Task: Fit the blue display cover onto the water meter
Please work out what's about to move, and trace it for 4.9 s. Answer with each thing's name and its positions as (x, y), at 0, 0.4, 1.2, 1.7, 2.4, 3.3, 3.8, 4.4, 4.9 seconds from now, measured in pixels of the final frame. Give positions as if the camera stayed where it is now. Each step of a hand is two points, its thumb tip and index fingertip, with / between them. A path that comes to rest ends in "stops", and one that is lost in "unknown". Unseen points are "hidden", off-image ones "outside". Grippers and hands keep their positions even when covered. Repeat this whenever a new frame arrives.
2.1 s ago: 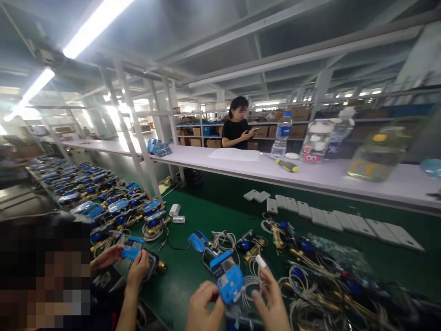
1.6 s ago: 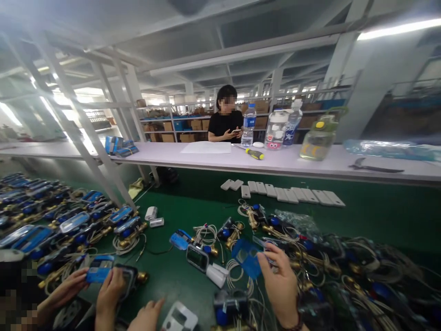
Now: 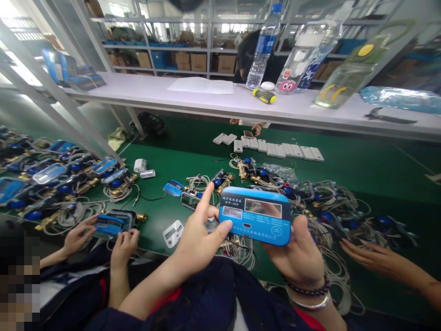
blue display cover: (254, 215) (254, 217) (256, 211) (261, 217) (262, 218) (265, 222) (240, 213) (235, 212) (257, 226)
water meter with brass pipe and cable: (225, 241) (225, 241) (225, 241) (225, 241) (225, 241) (225, 241) (225, 241) (222, 230) (229, 231)
left hand: (226, 220)/(207, 183) (225, 220)/(206, 184) (226, 219)/(217, 205) (228, 218)/(213, 189) (229, 218)/(214, 190) (231, 221)/(228, 211) (220, 215)/(219, 216) (218, 228)/(215, 228) (222, 237)/(214, 221)
right hand: (300, 212)/(251, 198) (299, 207)/(256, 197) (263, 227)/(257, 210) (312, 213)/(265, 195) (313, 218)/(258, 201) (315, 227)/(260, 205) (250, 223)/(246, 212) (233, 232)/(235, 218) (264, 235)/(259, 238)

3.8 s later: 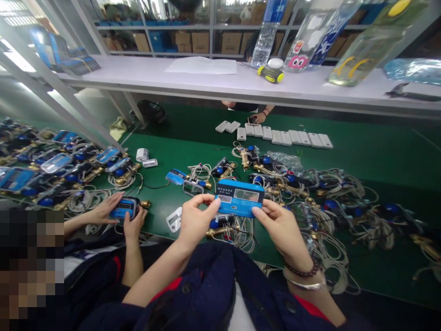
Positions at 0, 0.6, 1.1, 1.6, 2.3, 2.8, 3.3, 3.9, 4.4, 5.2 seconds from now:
blue display cover: (239, 199) (236, 199) (258, 212) (231, 224) (231, 222) (230, 222) (231, 222) (231, 220) (229, 220) (231, 227)
water meter with brass pipe and cable: (224, 222) (224, 214) (231, 213) (231, 214) (231, 214) (231, 214) (232, 214) (233, 214) (233, 214) (234, 224)
left hand: (219, 201)/(218, 202) (219, 215)/(216, 214) (223, 222)/(215, 207) (219, 221)/(216, 210) (219, 221)/(217, 211) (219, 220)/(217, 211) (220, 210)/(219, 209) (221, 210)/(219, 209) (222, 215)/(219, 208) (223, 237)/(222, 210)
right hand: (250, 208)/(246, 198) (234, 218)/(235, 205) (264, 221)/(259, 223) (244, 224)/(243, 223) (243, 224)/(241, 224) (242, 224)/(242, 224) (243, 223)/(241, 222) (243, 223)/(241, 221) (243, 222)/(240, 219) (235, 234)/(239, 215)

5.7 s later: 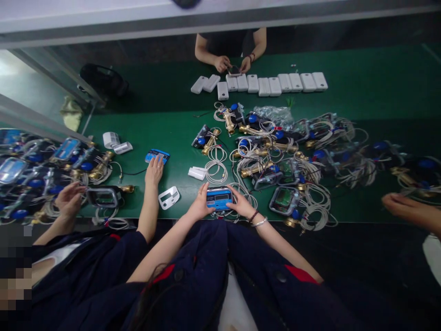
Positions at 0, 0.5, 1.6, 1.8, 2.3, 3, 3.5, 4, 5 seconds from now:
blue display cover: (219, 199) (219, 198) (217, 195) (217, 193) (230, 205) (219, 194) stops
water meter with brass pipe and cable: (219, 199) (219, 198) (217, 195) (217, 193) (230, 207) (219, 195) stops
left hand: (213, 210)/(208, 183) (214, 209)/(208, 181) (215, 210)/(203, 182) (216, 209)/(206, 181) (219, 240)/(196, 178) (207, 197)/(205, 185) (206, 196)/(207, 187) (207, 197)/(208, 190) (205, 191)/(207, 187)
right hand: (225, 205)/(226, 186) (225, 202)/(225, 184) (225, 192)/(226, 181) (227, 188)/(226, 179) (258, 199)/(250, 179) (228, 191)/(226, 181) stops

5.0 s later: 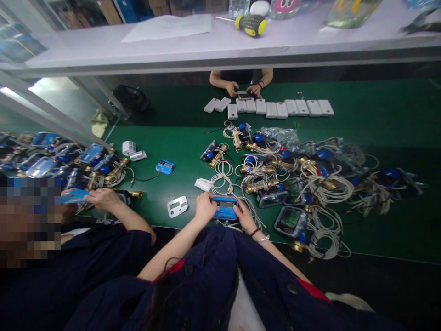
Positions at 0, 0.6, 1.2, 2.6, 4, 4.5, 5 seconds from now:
blue display cover: (225, 208) (226, 208) (224, 208) (225, 207) (234, 203) (260, 201) (239, 204)
water meter with brass pipe and cable: (225, 209) (226, 209) (224, 209) (225, 208) hidden (226, 192) (226, 203)
left hand: (211, 202)/(212, 199) (212, 201)/(213, 199) (213, 202)/(213, 198) (217, 205)/(218, 207) (226, 206)/(221, 190) (218, 200)/(216, 190) (220, 203)/(216, 192)
right hand: (234, 206)/(232, 196) (233, 205)/(232, 195) (234, 205)/(232, 196) (230, 206)/(232, 195) (245, 208)/(251, 192) (270, 202)/(273, 200) (250, 201)/(251, 202)

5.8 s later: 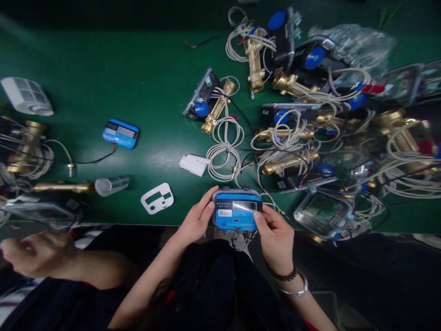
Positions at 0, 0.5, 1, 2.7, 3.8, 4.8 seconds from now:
blue display cover: (238, 212) (237, 213) (236, 210) (233, 203) (244, 267) hidden
water meter with brass pipe and cable: (236, 207) (237, 208) (233, 207) (227, 195) (232, 229) (223, 205)
left hand: (213, 203)/(217, 188) (216, 196)/(220, 187) (216, 195)/(218, 188) (230, 218)/(218, 187) outside/(172, 259) (114, 191)/(119, 187)
right hand: (255, 213)/(254, 205) (254, 213)/(253, 206) (254, 214)/(249, 211) (231, 218)/(244, 188) (297, 293)/(268, 210) (224, 217)/(219, 200)

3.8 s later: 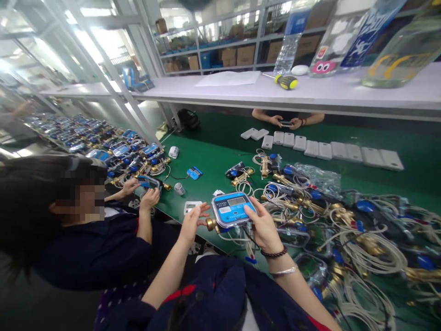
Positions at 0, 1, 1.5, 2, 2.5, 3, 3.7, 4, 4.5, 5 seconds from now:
water meter with brass pipe and cable: (232, 212) (231, 235) (226, 226) (225, 227) (224, 227) (224, 227) (224, 227) (223, 225) (222, 221) (220, 218)
white label strip: (218, 193) (218, 193) (221, 196) (214, 180) (211, 202) (208, 192) (194, 184) stops
small silvery label roll: (179, 188) (182, 189) (187, 183) (187, 183) (187, 183) (188, 178) (181, 182) (178, 185) (178, 181) (178, 176)
left hand: (200, 206)/(207, 203) (182, 190)/(183, 190) (216, 192)/(217, 190) (207, 175)/(210, 181) (193, 188)/(196, 184) (178, 180)/(181, 180) (172, 181)/(176, 182) (171, 187)/(174, 187) (186, 180)/(190, 180) (176, 161)/(179, 158)
right hand: (245, 206)/(247, 197) (229, 232)/(230, 222) (221, 224)/(224, 215) (222, 228)/(222, 219) (213, 201)/(212, 203) (209, 194)/(210, 196) (204, 189)/(208, 185) (219, 202)/(220, 198) unknown

